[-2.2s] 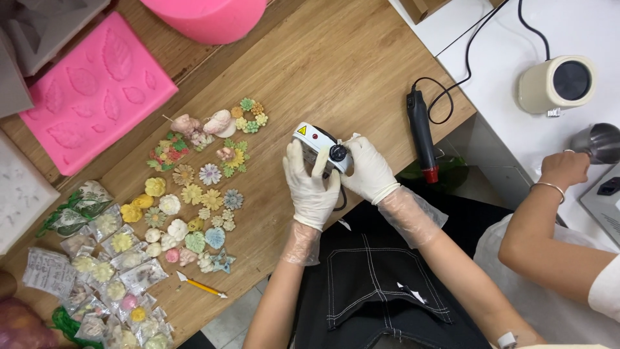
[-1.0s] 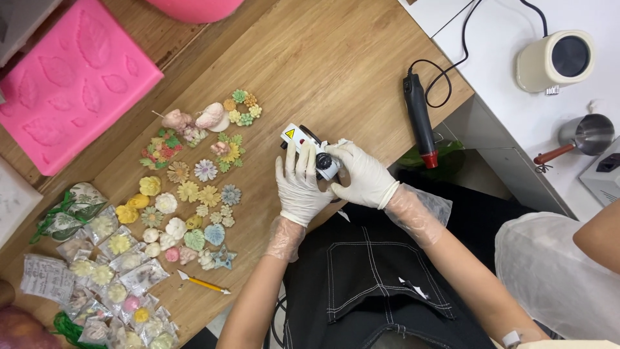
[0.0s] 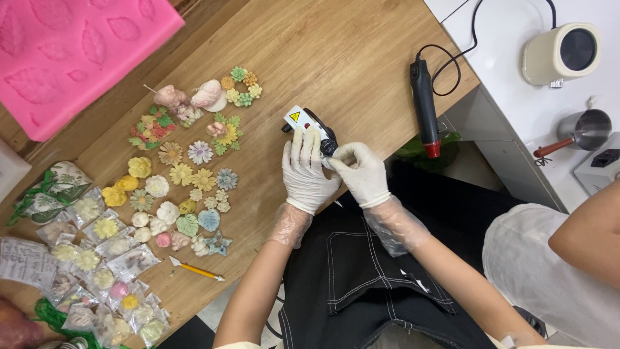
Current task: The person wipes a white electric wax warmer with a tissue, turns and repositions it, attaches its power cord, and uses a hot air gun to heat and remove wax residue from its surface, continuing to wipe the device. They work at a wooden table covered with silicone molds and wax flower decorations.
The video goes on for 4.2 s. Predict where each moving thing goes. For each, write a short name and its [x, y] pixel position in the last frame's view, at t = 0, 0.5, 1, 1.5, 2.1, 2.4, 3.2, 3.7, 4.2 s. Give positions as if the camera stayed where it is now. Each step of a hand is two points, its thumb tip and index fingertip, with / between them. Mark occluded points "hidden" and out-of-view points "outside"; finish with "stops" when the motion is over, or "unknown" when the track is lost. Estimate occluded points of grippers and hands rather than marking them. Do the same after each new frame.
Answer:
white electric wax warmer: [310, 135] [315, 133] [317, 133] [321, 138] [321, 138] [323, 133] stops
crumpled white tissue: [330, 163] [340, 159] [341, 162] [353, 184] [351, 170] [360, 179] [353, 159] [349, 160] [341, 155]
left hand: [337, 161]/[317, 133] [335, 157]/[319, 135] [341, 162]/[321, 134] [339, 164]/[325, 136] [342, 157]/[326, 131] stops
right hand: [329, 165]/[337, 159] [327, 158]/[340, 135] [333, 165]/[351, 143] [350, 163]/[353, 166] [345, 171]/[345, 164] [360, 166]/[360, 162] [345, 161]/[351, 151] [345, 164]/[348, 156] [333, 150]/[342, 149]

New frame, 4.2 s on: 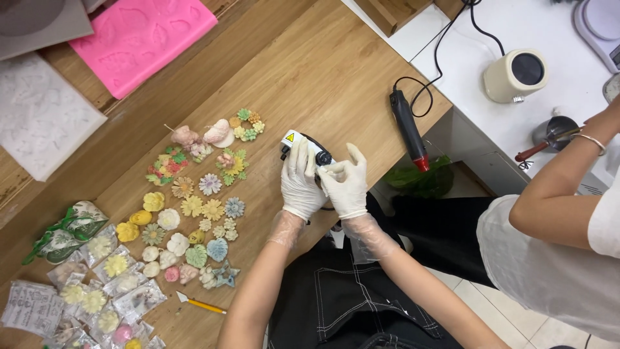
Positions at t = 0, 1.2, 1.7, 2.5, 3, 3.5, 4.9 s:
white electric wax warmer: [308, 154] [310, 152] [308, 151] [308, 150] [291, 159] [308, 173] [319, 171]
crumpled white tissue: [327, 174] [335, 191] [329, 184] [321, 178] [322, 176] [328, 154] [340, 164]
left hand: [328, 170]/[312, 148] [334, 172]/[314, 150] [331, 168]/[312, 151] [318, 165]/[309, 149] [322, 170]/[314, 143] [310, 180]/[289, 149] [322, 182]/[302, 157]
right hand: [320, 169]/[327, 169] [335, 177]/[342, 181] [325, 169]/[332, 156] [315, 164]/[328, 154] [325, 156]/[331, 164] [321, 156]/[331, 156] [334, 161]/[335, 142]

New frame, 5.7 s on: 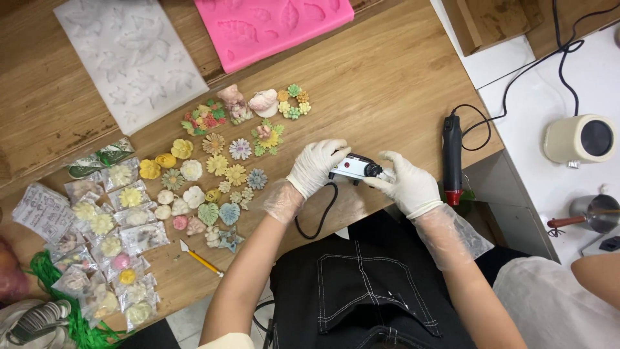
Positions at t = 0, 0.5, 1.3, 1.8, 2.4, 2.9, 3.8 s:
white electric wax warmer: [353, 169] [337, 171] [333, 190] [329, 189] [324, 187] [329, 189] [335, 179]
crumpled white tissue: [386, 175] [368, 187] [388, 204] [382, 145] [380, 134] stops
black hot air gun with red nozzle: [452, 159] [452, 159] [452, 159] [452, 159] [452, 159] [452, 159] [446, 139]
left hand: [335, 170]/[349, 148] [310, 174]/[325, 183] [338, 165]/[337, 170] [350, 158]/[342, 169] [287, 167]/[286, 187] [286, 170]/[297, 187] [286, 154]/[312, 160]
right hand: [366, 183]/[385, 160] [352, 189]/[365, 173] [369, 185]/[372, 187] [380, 130]/[384, 132] [345, 173]/[351, 157] [352, 177]/[355, 157] [424, 142]/[448, 145]

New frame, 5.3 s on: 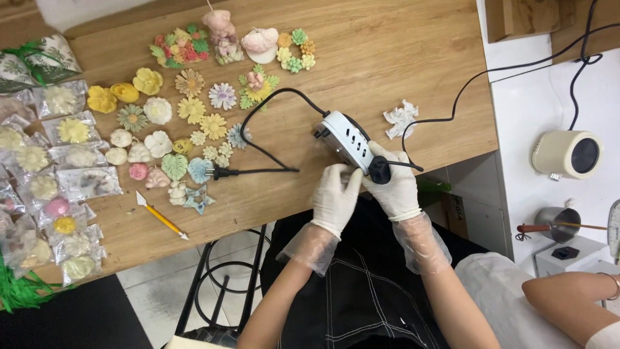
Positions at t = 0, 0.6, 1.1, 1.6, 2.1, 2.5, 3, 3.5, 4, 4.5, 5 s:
white electric wax warmer: [345, 141] [343, 139] [333, 139] [334, 133] [327, 135] [325, 137] [325, 138] [331, 149] [330, 155] [337, 150] [335, 153]
black hot air gun with red nozzle: [380, 173] [414, 187] [427, 181] [384, 177] [387, 181] [377, 175] [361, 174] [360, 190] [361, 193] [371, 184] [473, 190]
left hand: [354, 170]/[345, 169] [352, 166]/[352, 171] [342, 163]/[332, 157] [347, 169]/[355, 139] [346, 165]/[346, 136] [350, 171]/[338, 143] [311, 125]/[288, 115] [323, 121]/[306, 123] [349, 160]/[294, 111] [362, 171]/[313, 123] [355, 176]/[318, 124]
right hand: [357, 178]/[372, 145] [406, 169]/[408, 158] [386, 179]/[406, 148] [346, 175]/[357, 142] [352, 174]/[360, 145] [337, 182]/[347, 135] [331, 175]/[343, 138] [336, 181]/[351, 148] [344, 189]/[362, 164] [353, 183]/[370, 166] [436, 184]/[446, 162]

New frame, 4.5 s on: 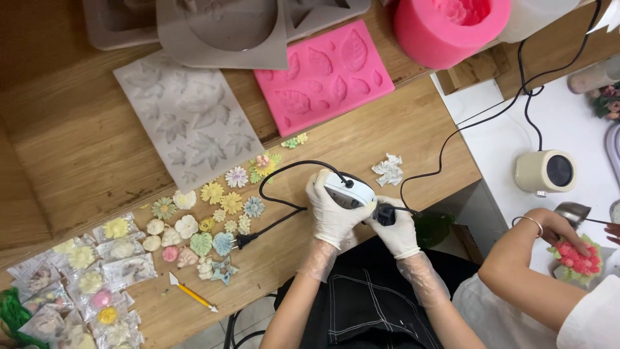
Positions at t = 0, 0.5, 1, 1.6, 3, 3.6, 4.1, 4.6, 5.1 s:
white electric wax warmer: [348, 193] [347, 195] [338, 200] [343, 204] [342, 205] [345, 206] [346, 207] [346, 205] [343, 200]
black hot air gun with red nozzle: [385, 215] [442, 208] [435, 173] [424, 170] [384, 135] [370, 131] [380, 145] [390, 154] [407, 175]
left hand: [373, 207]/[324, 173] [368, 213]/[329, 174] [337, 182]/[315, 172] [336, 181]/[320, 174] [329, 182]/[320, 177] [333, 182]/[321, 176] [332, 182]/[321, 176] [332, 180]/[321, 174] [326, 179]/[317, 174]
right hand: [367, 220]/[379, 202] [439, 206]/[443, 186] [444, 161]/[448, 150] [439, 164]/[437, 148] [375, 108]/[382, 98] [361, 95]/[368, 91] [374, 118]/[381, 110] [391, 132]/[393, 123] [411, 161]/[410, 145]

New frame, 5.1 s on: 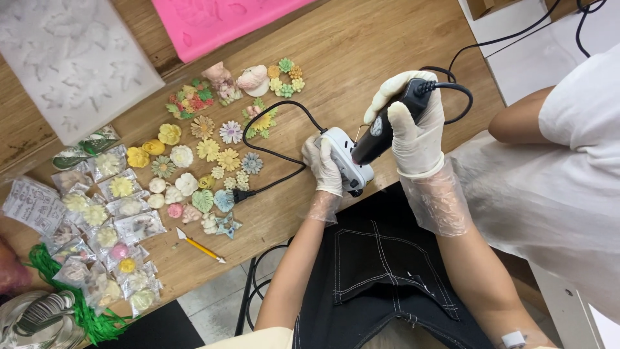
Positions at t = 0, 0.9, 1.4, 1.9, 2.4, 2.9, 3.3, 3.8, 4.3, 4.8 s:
black hot air gun with red nozzle: [389, 123] [421, 151] [419, 171] [406, 188] [406, 185] [405, 190] [406, 196] [397, 186] [399, 160] [412, 57]
right hand: [389, 106]/[394, 88] [426, 152]/[426, 129] [442, 194]/[438, 154] [435, 206]/[436, 167] [441, 196]/[440, 161] [442, 202]/[435, 169] [443, 206]/[440, 174] [430, 191]/[428, 162] [434, 160]/[428, 130] [388, 58]/[415, 39]

